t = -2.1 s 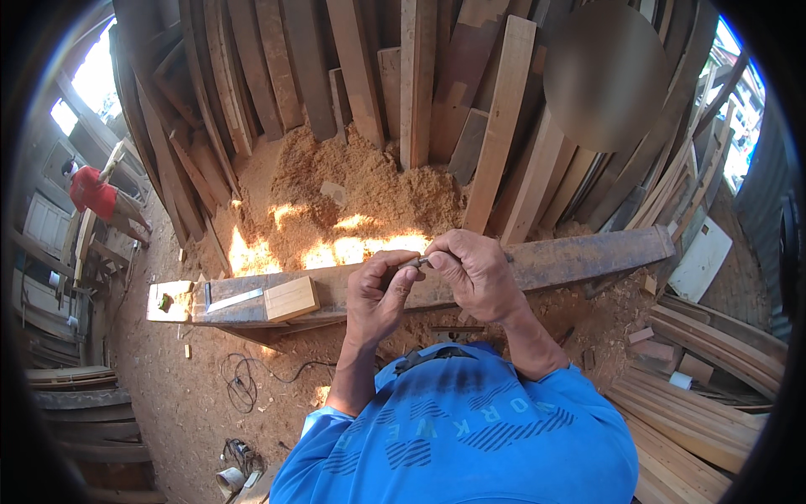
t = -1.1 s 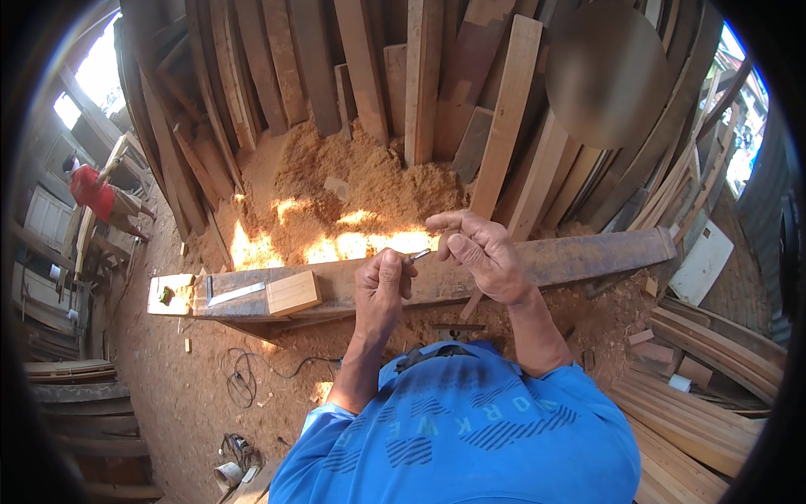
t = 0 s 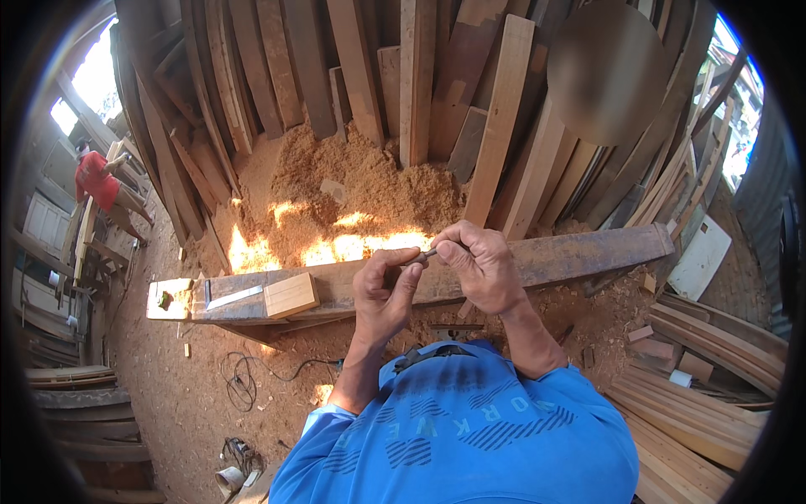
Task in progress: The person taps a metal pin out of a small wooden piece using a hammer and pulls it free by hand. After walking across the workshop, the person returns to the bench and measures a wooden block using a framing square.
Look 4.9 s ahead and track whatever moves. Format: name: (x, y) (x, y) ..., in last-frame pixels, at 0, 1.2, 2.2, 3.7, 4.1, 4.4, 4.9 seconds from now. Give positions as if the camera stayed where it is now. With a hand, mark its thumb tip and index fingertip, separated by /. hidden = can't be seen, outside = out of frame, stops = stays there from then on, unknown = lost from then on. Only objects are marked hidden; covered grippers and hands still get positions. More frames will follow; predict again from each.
small cylindrical piece with metal pin: (424, 256) (418, 255) (413, 255) (408, 256) (406, 258) (406, 257) (409, 263)
left hand: (416, 267)/(414, 252) (413, 262)/(416, 259) (410, 262)/(416, 255) (406, 264)/(409, 260) (388, 256)/(417, 255) (386, 256)/(417, 257) (406, 268)/(410, 258)
right hand: (440, 246)/(439, 250) (432, 246)/(434, 247) (422, 242)/(420, 242) (412, 242)/(416, 242) (412, 238)/(411, 246) (415, 236)/(409, 252) (412, 246)/(414, 253)

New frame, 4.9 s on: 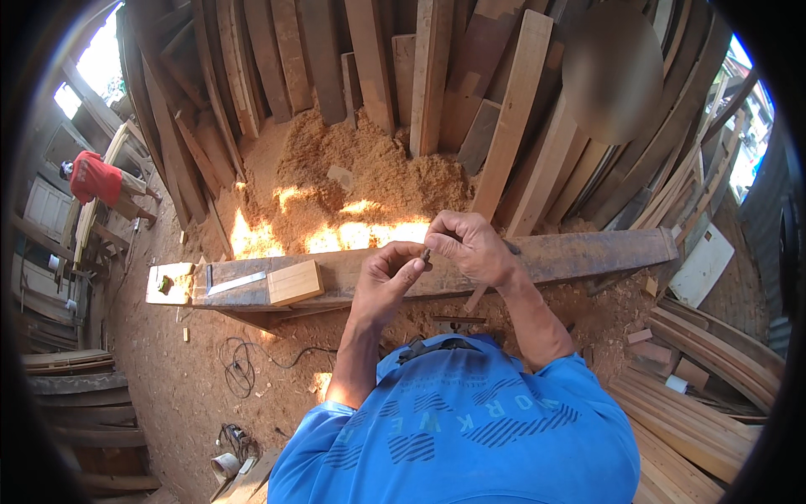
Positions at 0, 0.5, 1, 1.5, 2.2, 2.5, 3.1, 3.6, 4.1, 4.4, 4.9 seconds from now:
hammer with wooden handle: (479, 294) (479, 294) (479, 294) (492, 271) (500, 244) (493, 204) (508, 250) (469, 237) (462, 213) (463, 210) (501, 233)
small cylindrical piece with metal pin: (426, 256) (425, 253) (421, 254) (405, 248) (389, 218) (384, 215) (389, 234) (397, 240) (416, 243) (416, 242) (381, 232)
long steel nail: hidden hidden hidden (407, 283) (405, 265) (405, 265) (393, 266) hidden hidden hidden (388, 267)
left hand: (422, 261)/(425, 251) (418, 258)/(425, 249) (422, 261)/(423, 259) (397, 248)/(399, 238) (371, 220)/(382, 218) (368, 221)/(378, 214) (379, 238)/(381, 234) (385, 232)/(388, 229) (412, 252)/(405, 232) (407, 255)/(399, 232) (364, 234)/(370, 224)
right hand: (430, 239)/(431, 245) (431, 236)/(425, 236) (425, 238)/(425, 241) (481, 292)/(506, 282) (484, 261)/(483, 262) (481, 235)/(479, 229) (474, 274)/(461, 258) (453, 265)/(448, 255) (434, 247)/(427, 242) (432, 247)/(425, 238) (466, 262)/(452, 244)

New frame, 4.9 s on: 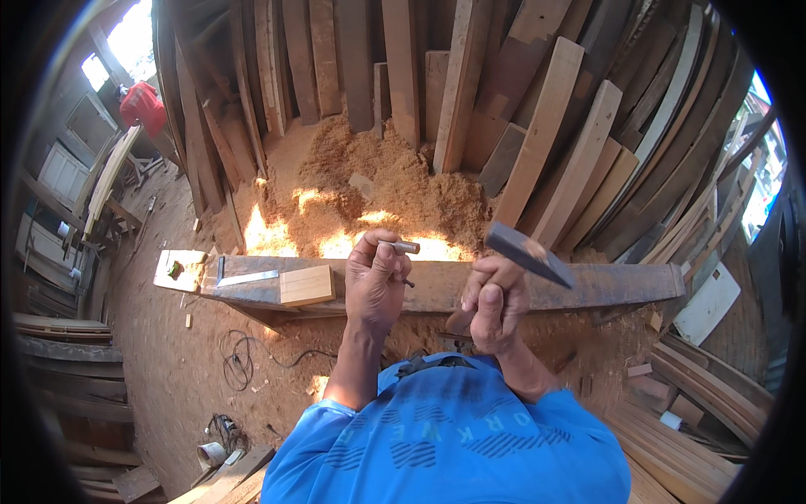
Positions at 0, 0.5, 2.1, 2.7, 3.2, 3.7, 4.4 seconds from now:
hammer with wooden handle: (519, 260) (480, 274) (486, 236) (458, 274) (459, 266) (473, 245) (473, 240)
small cylindrical piece with metal pin: (404, 247) (391, 248) (434, 262) (375, 238) (382, 245) (427, 269) (428, 267)
left hand: (388, 248)/(394, 239) (373, 239)/(381, 232) (422, 268)/(421, 253) (359, 231)/(371, 230) (369, 245)/(381, 241) (418, 274)/(423, 256) (423, 273)/(427, 260)
right hand: (484, 285)/(472, 266) (459, 292)/(459, 298) (449, 270)/(447, 268) (442, 299)/(439, 280) (437, 286)/(437, 271) (445, 279)/(438, 280) (438, 278)/(436, 275)

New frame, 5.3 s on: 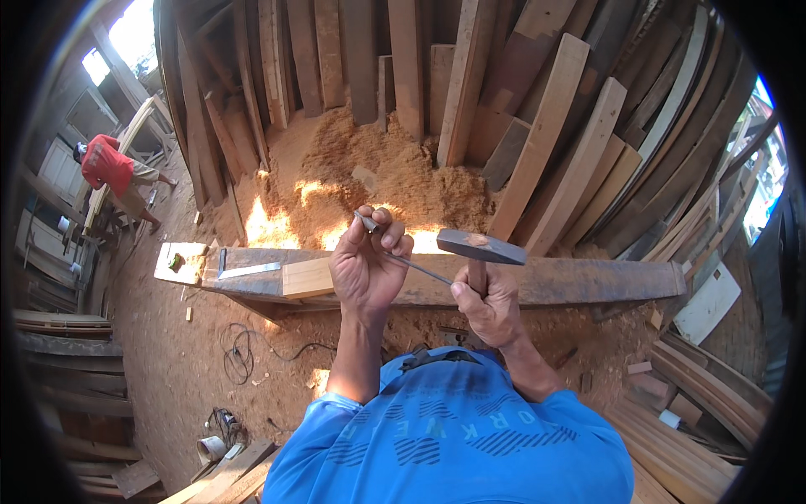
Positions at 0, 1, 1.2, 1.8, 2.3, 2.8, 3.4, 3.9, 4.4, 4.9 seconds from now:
hammer with wooden handle: (479, 258) (496, 293) (493, 290) (462, 288) (486, 301) (468, 288) (460, 279) (445, 239) (475, 239) (466, 275)
small cylindrical piece with metal pin: (366, 222) (384, 235) (386, 233) (360, 214) hidden hidden hidden (361, 211) (361, 223) (378, 259)
long steel nail: (419, 268) (422, 267) (423, 265) (416, 269) (372, 236) (392, 245) (376, 235) (411, 256) (439, 240) (430, 243)
left hand: (354, 220)/(363, 211) (366, 227)/(373, 218) (367, 227)/(376, 217) (363, 212)/(365, 215) (316, 188)/(311, 195) (332, 193)/(327, 203) (318, 191)/(312, 200) (357, 207)/(369, 210) (351, 224)/(358, 213) (361, 257)/(367, 252)
right hand: (454, 287)/(458, 293) (455, 292)/(480, 310) (452, 295)/(452, 294) (431, 291)/(433, 287) (440, 306)/(439, 298) (430, 298)/(431, 294) (430, 287)/(430, 281) (427, 259)/(428, 265) (461, 256)/(463, 262) (465, 281)/(471, 282)

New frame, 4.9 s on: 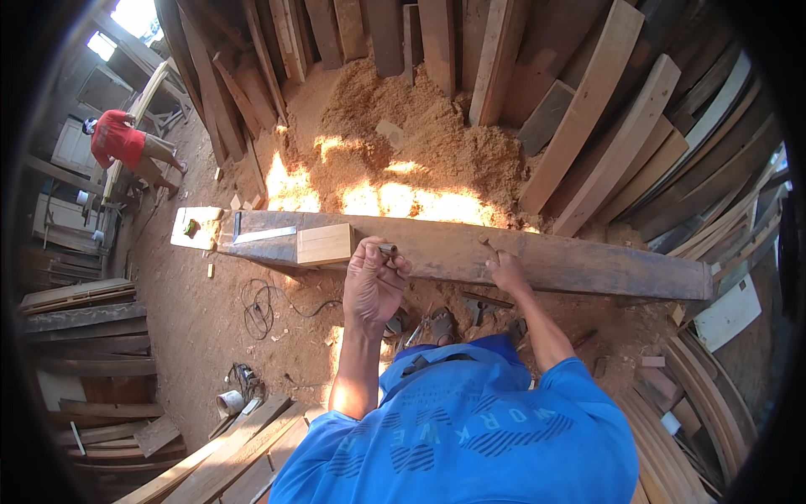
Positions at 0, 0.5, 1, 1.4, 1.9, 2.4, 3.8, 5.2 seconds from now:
hammer with wooden handle: (490, 252) (509, 243) (509, 246) (497, 257) (495, 325) (480, 315) (489, 245) hidden
small cylindrical piece with metal pin: (387, 249) (381, 215) (388, 216) (374, 199) hidden hidden (371, 224) (438, 272)
long steel nail: (447, 238) (433, 248) (431, 250) (431, 265) (381, 234) (367, 240) (414, 267) hidden
left hand: (367, 247)/(375, 241) (362, 210)/(379, 206) (365, 206)/(384, 204) (365, 199)/(379, 202) (318, 166)/(311, 185) (303, 172)/(298, 195) (365, 223)/(381, 217) (433, 271)/(449, 260)
right hand: (487, 259)/(494, 259) (473, 261)/(477, 268) (469, 265)/(481, 282) (443, 282)/(462, 291) (438, 307)/(441, 294) (435, 301)/(444, 301) (492, 256)/(495, 244) (445, 260)/(446, 252)

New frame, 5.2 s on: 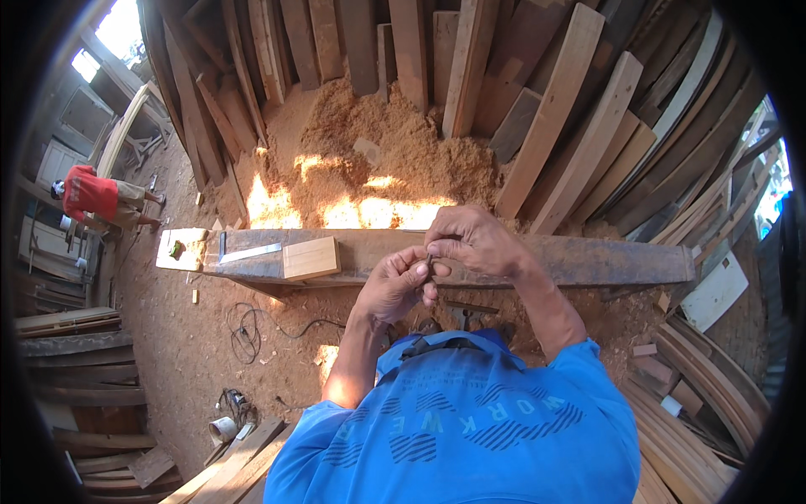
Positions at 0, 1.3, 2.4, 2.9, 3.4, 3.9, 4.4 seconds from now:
hammer with wooden handle: hidden (479, 260) (467, 244) (530, 297) (501, 234) (494, 235) (562, 291)
small cylindrical piece with metal pin: (428, 263) (426, 257) (418, 227) (423, 230) (473, 257) (466, 253) (398, 220)
long steel nail: hidden (507, 258) (532, 263) (532, 263) (532, 263) hidden hidden
left hand: (423, 263)/(437, 254) (412, 253)/(417, 249) (398, 222)/(407, 223) (402, 220)/(406, 227) (456, 257)/(457, 244) (448, 250)/(449, 243) (373, 220)/(391, 219)
right hand: (434, 250)/(434, 244) (517, 272)/(513, 264) (477, 272)/(474, 262) (481, 289)/(484, 274) (473, 269)/(468, 264) (466, 268)/(467, 246) (493, 287)/(490, 267)

